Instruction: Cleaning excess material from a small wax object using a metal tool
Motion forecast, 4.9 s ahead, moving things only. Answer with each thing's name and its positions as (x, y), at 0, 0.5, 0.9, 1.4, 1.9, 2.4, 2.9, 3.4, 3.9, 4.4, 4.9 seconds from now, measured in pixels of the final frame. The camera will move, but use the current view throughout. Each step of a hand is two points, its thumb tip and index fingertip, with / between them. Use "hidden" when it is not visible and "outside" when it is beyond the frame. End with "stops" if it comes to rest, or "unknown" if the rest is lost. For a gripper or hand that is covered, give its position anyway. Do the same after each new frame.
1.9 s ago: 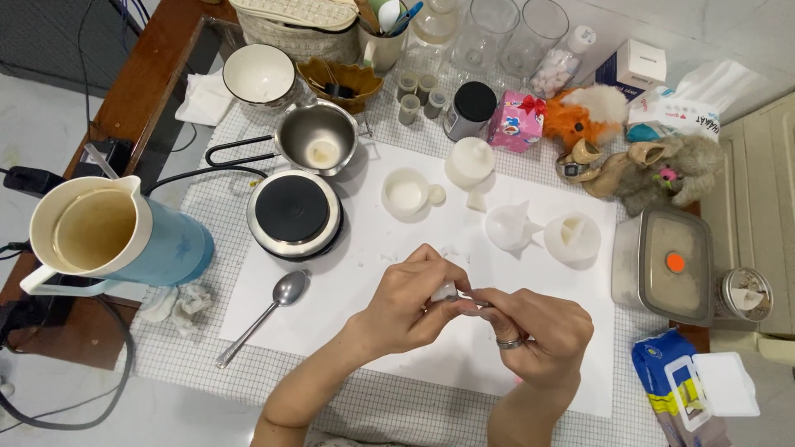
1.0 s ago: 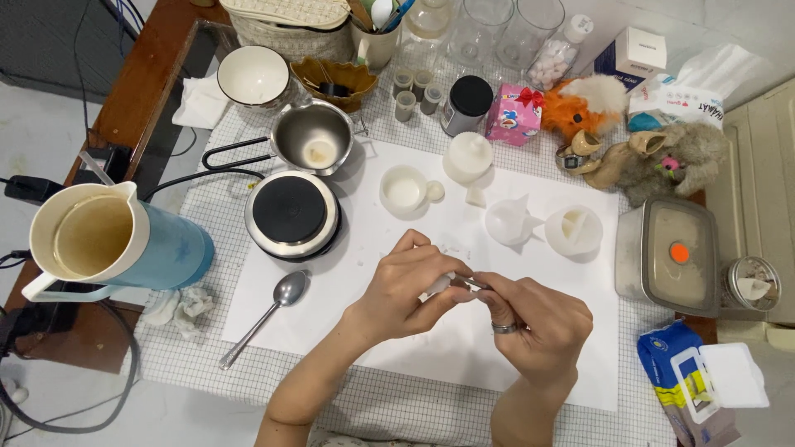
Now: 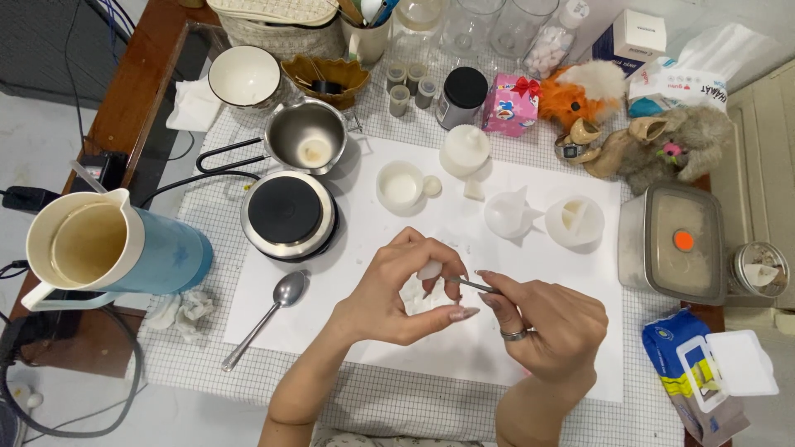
small white wax piece: (430, 269) (431, 277) (431, 288) (425, 279) (432, 291) (431, 287) (429, 292) (428, 302) (421, 304) (422, 286) (424, 279)
thin metal carving tool: (476, 286) (463, 293) (466, 298) (464, 302) (464, 302) (467, 299) (462, 306) (463, 308) (469, 302) (469, 290) (472, 282)
left hand: (468, 308)/(459, 280) (460, 298)/(453, 283) (459, 299)/(462, 287) (463, 310)/(446, 279) (457, 308)/(441, 295) (467, 313)/(440, 293) (469, 318)/(438, 289) (458, 312)/(433, 303) (451, 300)/(426, 302) (453, 283)/(427, 286) (454, 277)/(458, 260)
right hand: (492, 291)/(487, 277) (480, 297)/(476, 289) (476, 298)/(472, 290) (477, 306)/(472, 298) (477, 305)/(475, 298) (481, 304)/(476, 297) (476, 306)/(474, 304) (470, 308)/(472, 298) (457, 303)/(473, 294) (461, 288)/(471, 276) (464, 282)/(479, 267)

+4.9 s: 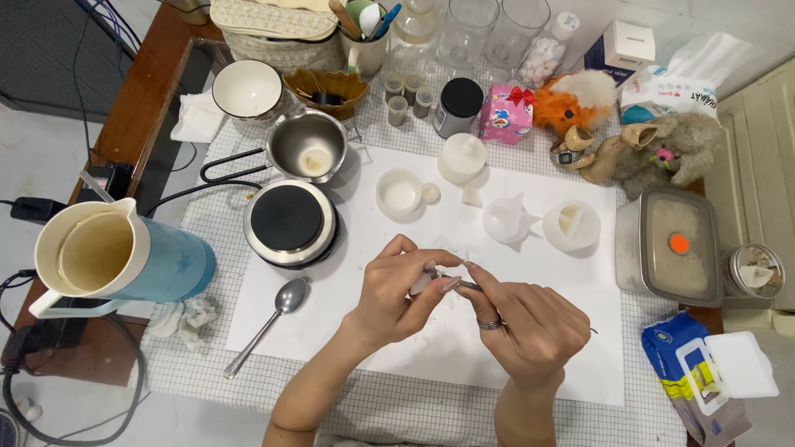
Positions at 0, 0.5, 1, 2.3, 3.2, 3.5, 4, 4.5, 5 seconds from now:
small white wax piece: (422, 282) (417, 287) (418, 278) (431, 267) (447, 300) (446, 299) (445, 321) (446, 321) (462, 329)
thin metal carving tool: (468, 284) (468, 285) (472, 284) (475, 282) (475, 316) (473, 315) (465, 334) (466, 331) (490, 301)
left hand: (451, 279)/(455, 263) (439, 285)/(473, 268) (416, 275)/(469, 246) (455, 291)/(452, 249) (458, 323)/(466, 280) (453, 318)/(454, 295) (456, 325)/(451, 300) (459, 329)/(451, 300) (467, 345)/(459, 319)
right hand: (461, 284)/(475, 269) (465, 286)/(478, 278) (478, 288)/(476, 272) (496, 295)/(475, 268) (476, 316)/(468, 286) (475, 317)/(466, 281) (466, 334)/(457, 305) (468, 326)/(455, 304) (491, 303)/(475, 272)

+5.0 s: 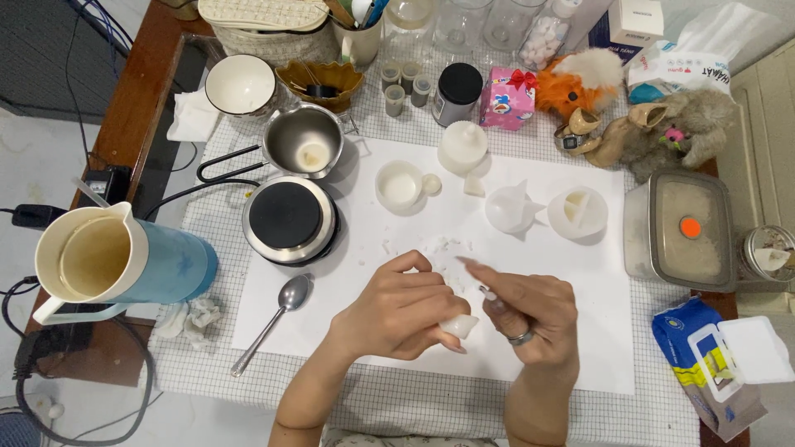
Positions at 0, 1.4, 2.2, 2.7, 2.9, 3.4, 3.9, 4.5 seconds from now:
small white wax piece: (460, 325) (436, 321) (435, 290) (423, 281) stops
thin metal carving tool: (489, 296) (455, 326) (466, 308) (468, 289) (467, 307) (452, 299) (441, 294) (443, 293)
left hand: (465, 342)/(457, 315) (429, 305)/(439, 296) (452, 315)/(438, 306) (412, 296)/(428, 287) (409, 286)/(430, 293) (414, 278)/(424, 289) (408, 275)/(431, 283) (416, 277)/(438, 292)
right hand: (491, 297)/(474, 266) (461, 324)/(442, 307) (471, 309)/(463, 269) (498, 303)/(474, 286) (466, 306)/(473, 267) (457, 303)/(449, 274) (459, 288)/(438, 274) (481, 306)/(442, 270)

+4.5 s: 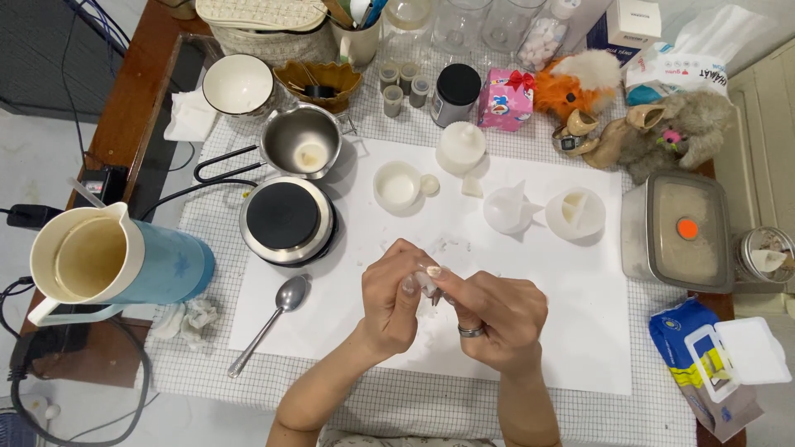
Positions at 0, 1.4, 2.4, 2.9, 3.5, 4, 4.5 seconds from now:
small white wax piece: (426, 282) (414, 268) (433, 282) stops
thin metal carving tool: (441, 294) (474, 286) (453, 300) (448, 298) stops
left hand: (413, 279)/(435, 294) (404, 275)/(438, 289) (424, 278)/(425, 306) (421, 279)/(422, 310) (428, 280)/(430, 313) (434, 278)/(424, 317) (437, 277)/(431, 315)
right hand: (479, 307)/(440, 272) (488, 301)/(471, 267) (452, 300)/(446, 265) (458, 294)/(439, 270) (445, 293)/(428, 270) stops

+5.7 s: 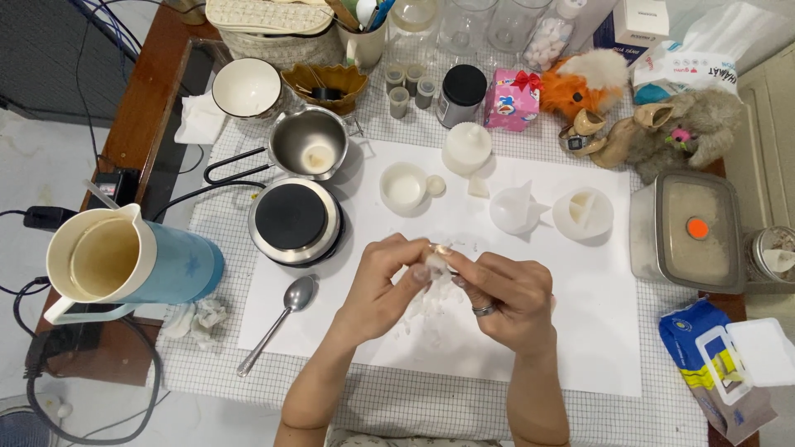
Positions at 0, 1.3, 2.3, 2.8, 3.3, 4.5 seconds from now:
small white wax piece: (435, 263) (428, 274) (412, 256) (425, 268) (426, 260) (413, 264)
thin metal carving tool: (453, 272) (452, 288) (492, 270) (451, 285) (448, 272) (436, 291)
left hand: (437, 270)/(427, 286) (433, 291)/(450, 276) (418, 263)/(442, 271) (418, 268)/(430, 303) (426, 271)/(435, 245) (404, 262)/(432, 245)
right hand: (460, 272)/(445, 255) (462, 280)/(440, 266) (496, 276)/(480, 242) (455, 286)/(441, 264) (459, 274)/(449, 255) (449, 295)/(451, 295)

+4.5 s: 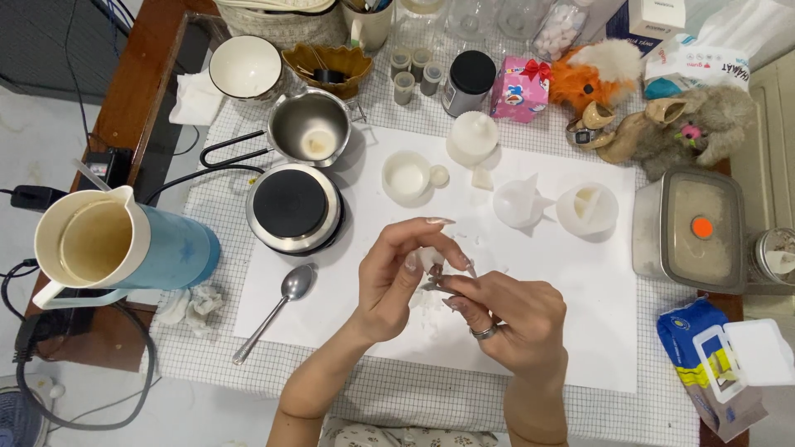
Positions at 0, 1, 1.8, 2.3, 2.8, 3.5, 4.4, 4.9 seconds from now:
small white wax piece: (422, 261) hidden hidden hidden (446, 263) (450, 255) (443, 281) hidden
thin metal carving tool: (443, 288) (454, 297) (455, 288) (456, 284) (468, 268) (481, 273) (464, 292) (454, 297)
left hand: (413, 259)/(443, 242) (460, 307)/(464, 272) (462, 290)/(464, 286) (433, 272)/(448, 278) (459, 269)/(457, 256) (450, 265)/(474, 219) (461, 295)/(464, 272) (455, 300)/(460, 276)
right hand: (457, 293)/(458, 293) (468, 304)/(455, 294) (456, 291)/(459, 303) (457, 277)/(452, 289) (475, 273)/(475, 260) (489, 278)/(484, 270) (478, 301)/(472, 289) (476, 302)/(461, 288)

